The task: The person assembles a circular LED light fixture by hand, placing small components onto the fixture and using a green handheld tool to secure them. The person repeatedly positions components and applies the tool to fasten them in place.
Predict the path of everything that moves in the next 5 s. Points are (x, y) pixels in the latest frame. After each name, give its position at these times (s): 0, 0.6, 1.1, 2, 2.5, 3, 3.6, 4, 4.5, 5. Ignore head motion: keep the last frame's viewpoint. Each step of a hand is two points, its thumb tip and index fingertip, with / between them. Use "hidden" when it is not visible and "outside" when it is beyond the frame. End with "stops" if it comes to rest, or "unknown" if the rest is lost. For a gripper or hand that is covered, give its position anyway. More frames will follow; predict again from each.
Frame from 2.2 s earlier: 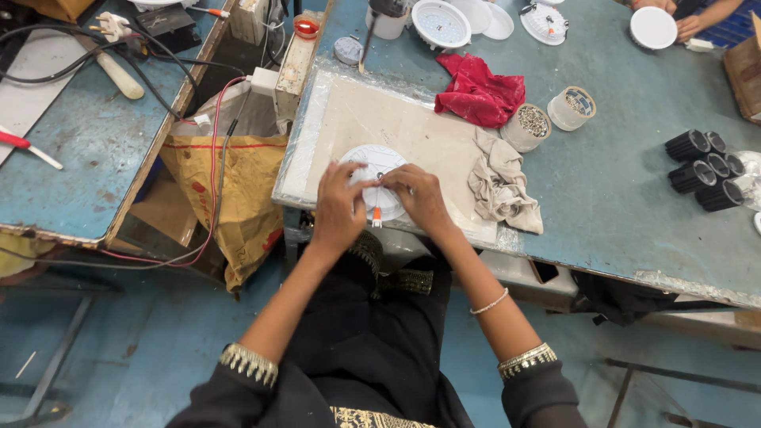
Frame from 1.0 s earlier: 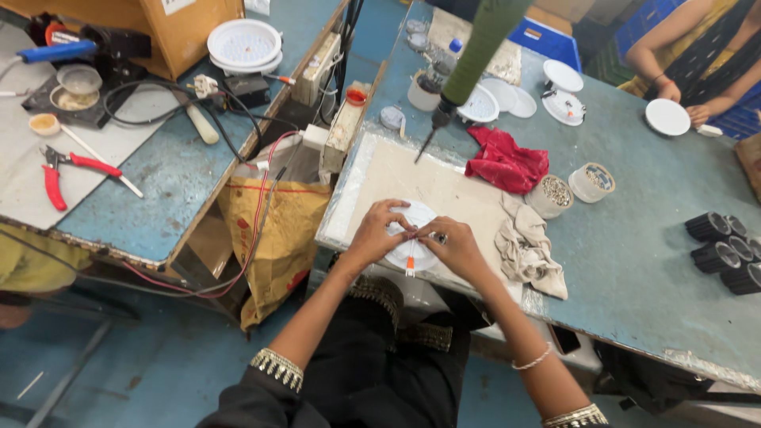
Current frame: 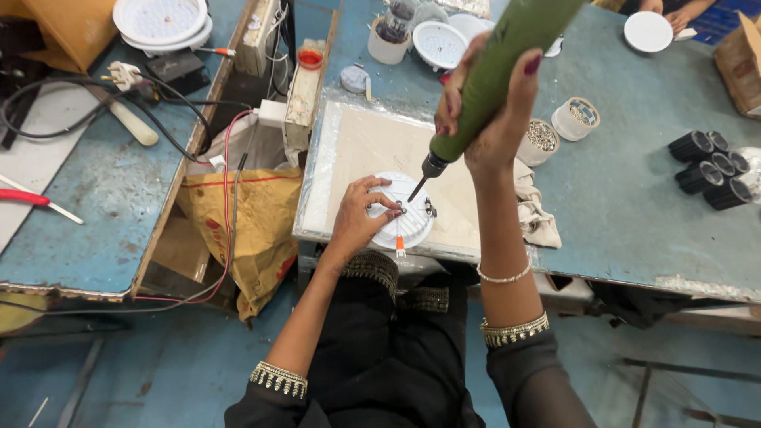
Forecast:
green electric screwdriver: (499, 69) (503, 97) (496, 94) (503, 112) (490, 102) (481, 101) (507, 93) (515, 94) (510, 93) (495, 96)
left hand: (397, 216)/(395, 209) (396, 214)/(394, 208) (395, 215)/(394, 208) (392, 218)/(393, 210) (375, 183)/(388, 170) stops
right hand: (536, 63)/(470, 59) (508, 118)/(463, 105) (502, 115)/(458, 105) (518, 140)/(464, 123) (508, 124)/(449, 117) (495, 123)/(439, 120) (520, 117)/(467, 109) (525, 116)/(471, 110) (520, 116)/(467, 110) (517, 122)/(452, 120)

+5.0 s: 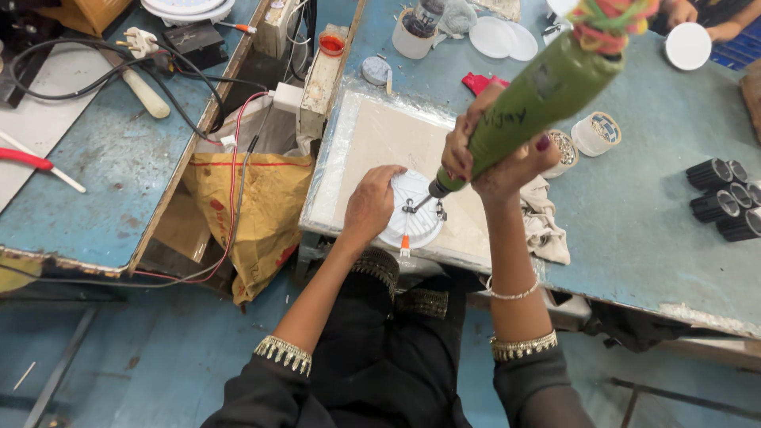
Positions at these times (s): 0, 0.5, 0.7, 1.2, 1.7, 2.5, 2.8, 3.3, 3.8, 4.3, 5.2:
green electric screwdriver: (527, 107) (539, 98) (540, 99) (526, 100) (539, 97) outside stops
round white LED fixture: (407, 208) (405, 206) (406, 205) (405, 206) (405, 208) (428, 222) (441, 191) (494, 102) (484, 64) (482, 51) (482, 51)
round white LED fixture: (187, 2) (187, 2) (187, 2) (187, 2) (187, 2) (187, 2) (187, 2) (187, 2) (206, 2) outside (524, 176)
round white LED fixture: (193, 15) (193, 15) (193, 15) (193, 15) (193, 15) (193, 15) (193, 15) (193, 15) (193, 15) outside (518, 195)
left hand: (387, 184)/(400, 170) (387, 183)/(400, 170) (387, 183)/(400, 171) (387, 183)/(400, 170) (387, 187)/(398, 163) (417, 219)/(430, 213) (431, 159)/(435, 153) (309, 103)/(295, 84) (245, 37)/(237, 19) outside (490, 196)/(486, 179)
right hand: (552, 138)/(480, 128) (562, 126)/(496, 120) (561, 127)/(498, 115) (524, 124)/(489, 111) (475, 116)/(490, 104) (466, 186)/(456, 142) (491, 211)/(476, 179) (520, 92)/(519, 94) (494, 77)/(495, 77) (594, 176)/(595, 155) (514, 214)/(499, 189)

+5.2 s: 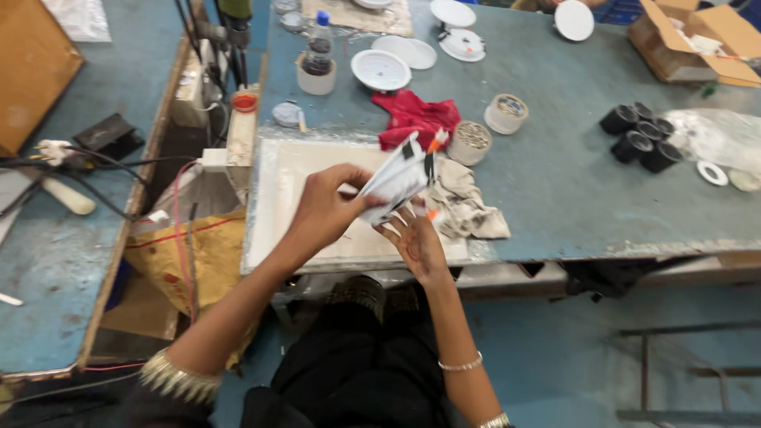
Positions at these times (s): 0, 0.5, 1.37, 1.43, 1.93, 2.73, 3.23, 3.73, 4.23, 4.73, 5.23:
green electric screwdriver: (235, 12) (235, 12) (235, 12) (235, 12) (235, 12) (316, 68) (332, 97) (335, 100) (344, 103) stops
round white LED fixture: (390, 174) (430, 176) (342, 221) (336, 224) (313, 224) stops
round white LED fixture: (402, 190) (436, 166) (402, 183) stops
left hand: (379, 199)/(373, 184) (401, 163)/(407, 167) (334, 243)/(305, 222) (329, 250)/(296, 220) (340, 256)/(318, 192) (341, 257)/(316, 195) (341, 255)/(317, 196) (343, 254)/(317, 196) (344, 253)/(318, 196) (342, 246)/(321, 199) (341, 246)/(320, 200)
right hand: (418, 206)/(405, 187) (445, 173)/(459, 176) (363, 206)/(371, 192) (357, 208)/(365, 192) unknown

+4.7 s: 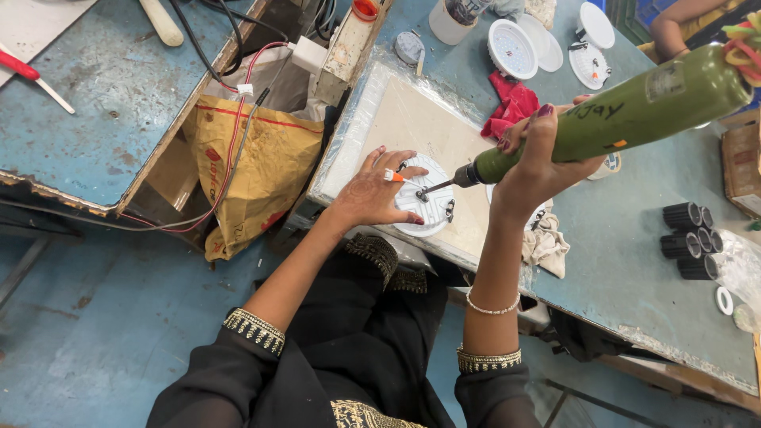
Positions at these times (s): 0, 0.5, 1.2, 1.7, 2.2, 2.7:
left hand: (420, 226)/(423, 169) (419, 226)/(423, 170) (421, 224)/(424, 170) (422, 224)/(424, 169) (420, 207)/(421, 176) (421, 204)/(418, 183)
right hand: (548, 113)/(585, 101) (548, 118)/(583, 104) (550, 112)/(585, 100) (551, 114)/(589, 103) (546, 122)/(608, 117) (540, 118)/(588, 111)

